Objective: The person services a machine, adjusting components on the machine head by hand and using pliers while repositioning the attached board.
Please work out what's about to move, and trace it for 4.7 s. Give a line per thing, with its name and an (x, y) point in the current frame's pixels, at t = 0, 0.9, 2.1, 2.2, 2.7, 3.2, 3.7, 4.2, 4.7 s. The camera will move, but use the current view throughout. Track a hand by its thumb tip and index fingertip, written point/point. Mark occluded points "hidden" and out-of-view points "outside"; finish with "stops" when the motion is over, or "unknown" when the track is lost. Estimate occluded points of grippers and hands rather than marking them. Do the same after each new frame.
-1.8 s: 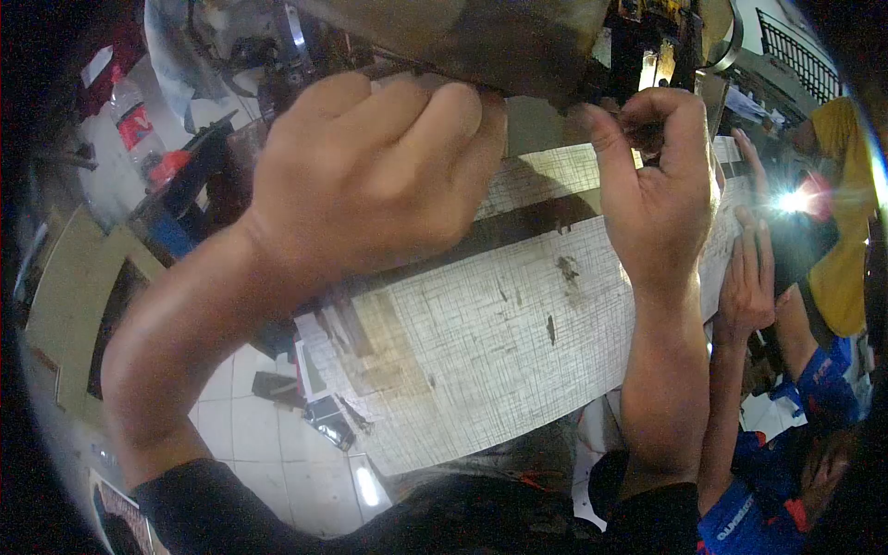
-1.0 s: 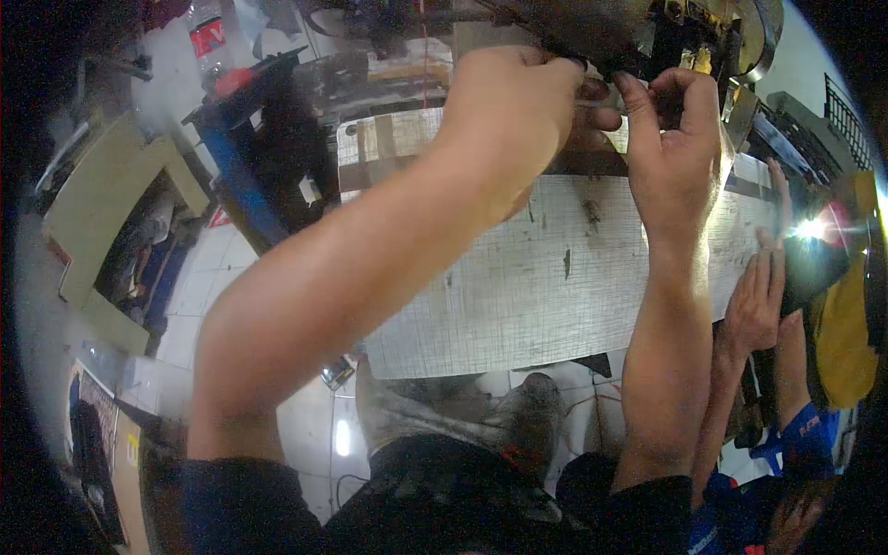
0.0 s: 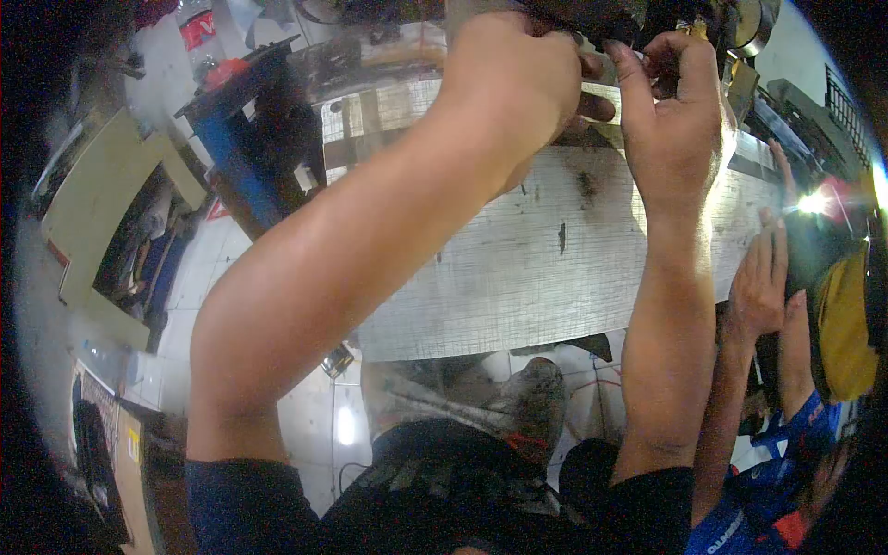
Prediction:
left hand: (575, 32)/(592, 52) (577, 40)/(602, 61) (584, 50)/(599, 49) (581, 47)/(594, 47) (581, 50)/(602, 64) (573, 42)/(595, 57) (608, 125)/(594, 69) (600, 98)/(589, 31) (549, 85)/(590, 31)
right hand: (621, 53)/(645, 45) (635, 57)/(651, 44) (617, 58)/(615, 29) (614, 59)/(608, 32) (628, 74)/(615, 35) (615, 49)/(647, 27) (633, 58)/(663, 41) (636, 60)/(667, 46) (615, 46)/(644, 29)

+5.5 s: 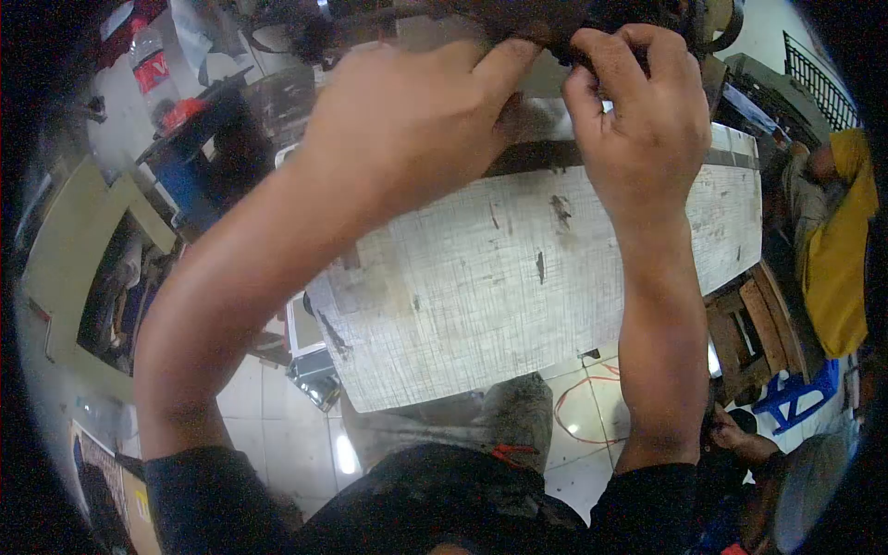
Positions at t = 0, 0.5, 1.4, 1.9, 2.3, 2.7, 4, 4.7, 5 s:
left hand: (489, 123)/(506, 49) (484, 122)/(517, 57) (522, 180)/(555, 64) (470, 77)/(518, 50) (505, 74)/(580, 52) (503, 60)/(547, 60) (511, 53)/(544, 47) (512, 48)/(527, 43) (491, 72)/(532, 61)
right hand: (587, 66)/(579, 35) (579, 61)/(577, 26) (590, 67)/(632, 48) (580, 65)/(621, 52) (583, 62)/(622, 47) (596, 68)/(627, 54) (598, 60)/(629, 32) (583, 65)/(639, 41) (584, 63)/(641, 41)

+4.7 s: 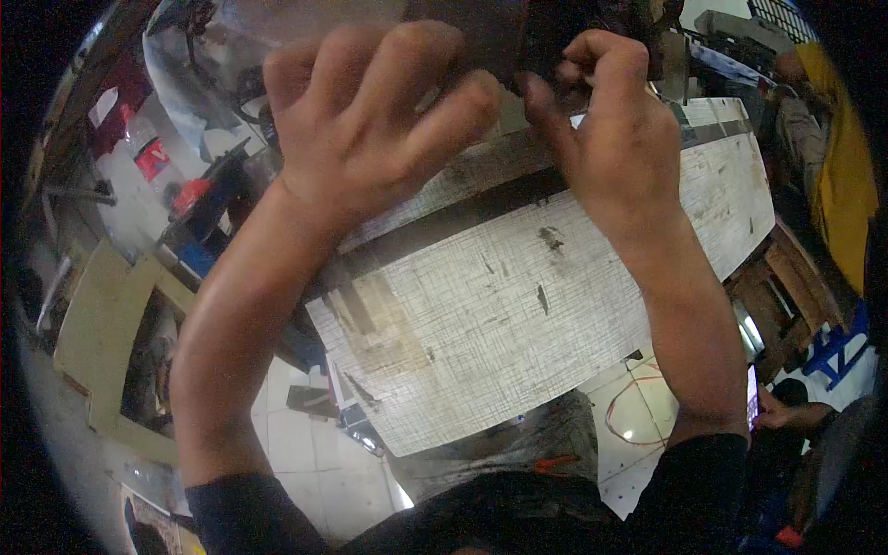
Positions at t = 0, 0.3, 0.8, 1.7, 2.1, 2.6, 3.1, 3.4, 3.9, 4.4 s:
left hand: (459, 97)/(466, 93) (445, 128)/(477, 108) (503, 154)/(486, 86) (469, 127)/(492, 78) (500, 159)/(492, 84) (416, 134)/(406, 114) (424, 109)/(487, 103) (439, 107)/(493, 92) (452, 106)/(487, 81) (513, 233)/(512, 115)
right hand: (535, 90)/(581, 48) (534, 88)/(580, 49) (532, 88)/(565, 39) (534, 84)/(559, 53) (528, 96)/(555, 61) (522, 87)/(571, 51) (540, 83)/(573, 52) (539, 79)/(569, 46) (529, 78)/(573, 32) (521, 80)/(573, 53)

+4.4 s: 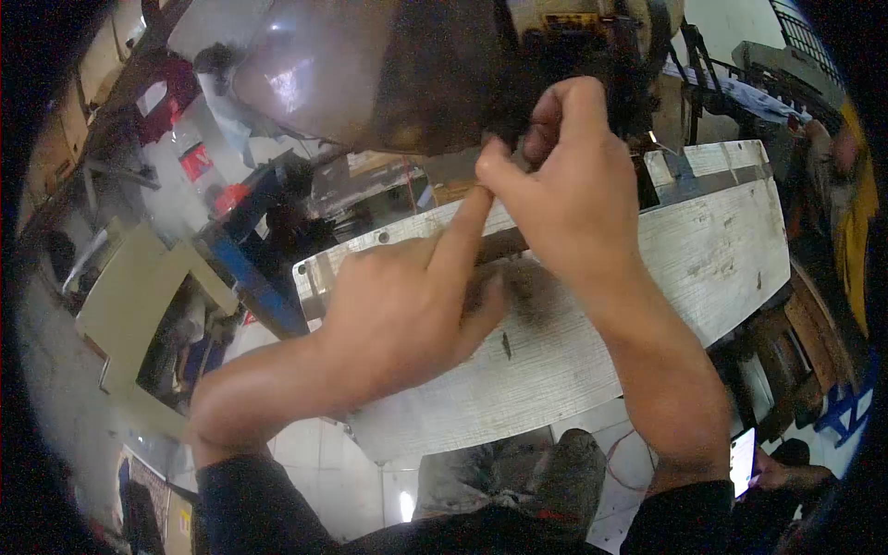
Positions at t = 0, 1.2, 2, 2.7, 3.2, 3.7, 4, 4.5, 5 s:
left hand: (478, 285)/(478, 180) (468, 198)/(467, 135) (478, 260)/(463, 201) (478, 252)/(460, 161) (451, 243)/(458, 182) (459, 237)/(460, 193) (461, 244)/(452, 170) (434, 241)/(443, 167) (437, 250)/(440, 181)
right hand: (493, 144)/(546, 114) (495, 146)/(528, 115) (491, 144)/(537, 112) (501, 152)/(534, 106) (498, 151)/(543, 117) (490, 169)/(492, 139) (493, 170)/(504, 162) (498, 172)/(511, 166) (513, 164)/(531, 156)

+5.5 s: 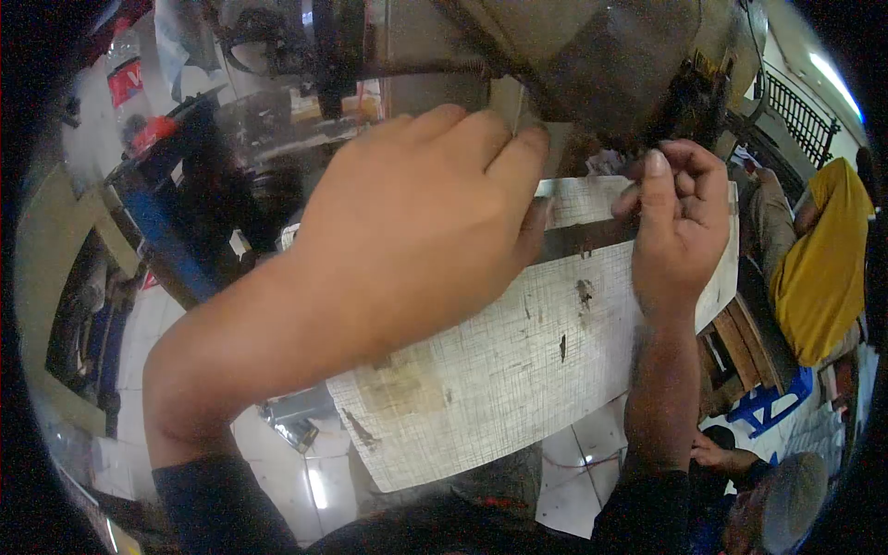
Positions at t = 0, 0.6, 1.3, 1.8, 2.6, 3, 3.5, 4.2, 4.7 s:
left hand: (521, 210)/(538, 141) (473, 168)/(532, 136) (544, 161)/(587, 145) (543, 180)/(608, 135) (446, 146)/(426, 117) outside outside (393, 6)/(394, 44) (402, 40)/(417, 56)
right hand: (653, 152)/(659, 150) (611, 140)/(640, 141) (629, 148)/(657, 152) (650, 158)/(656, 133) (649, 162)/(648, 143) (651, 161)/(642, 150) (653, 163)/(643, 149) (661, 155)/(652, 147) (663, 160)/(657, 152)

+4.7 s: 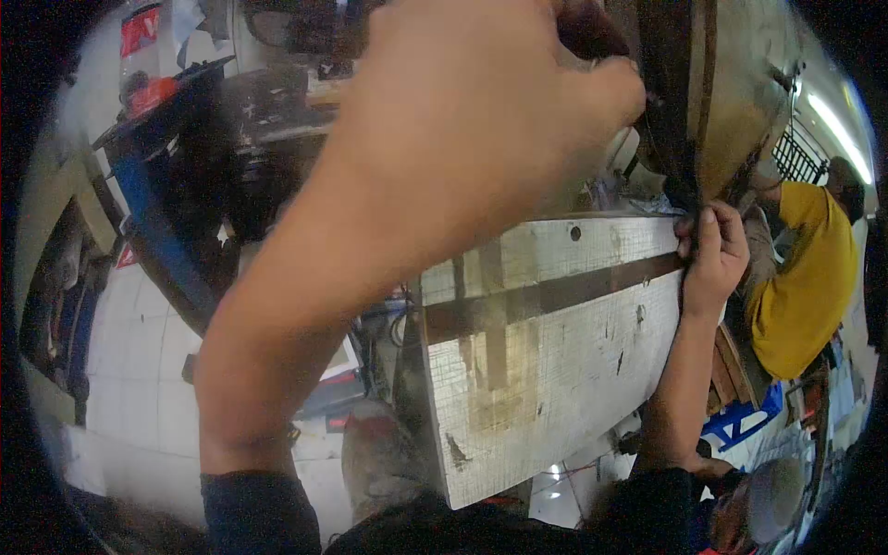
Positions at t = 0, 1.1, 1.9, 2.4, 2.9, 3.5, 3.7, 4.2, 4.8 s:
left hand: (637, 93)/(604, 96) (702, 46)/(668, 45) outside (699, 6)/outside (696, 68)/(655, 24) (695, 68)/(656, 20) (685, 74)/(637, 36) (665, 91)/(623, 53) (682, 107)/(637, 60)

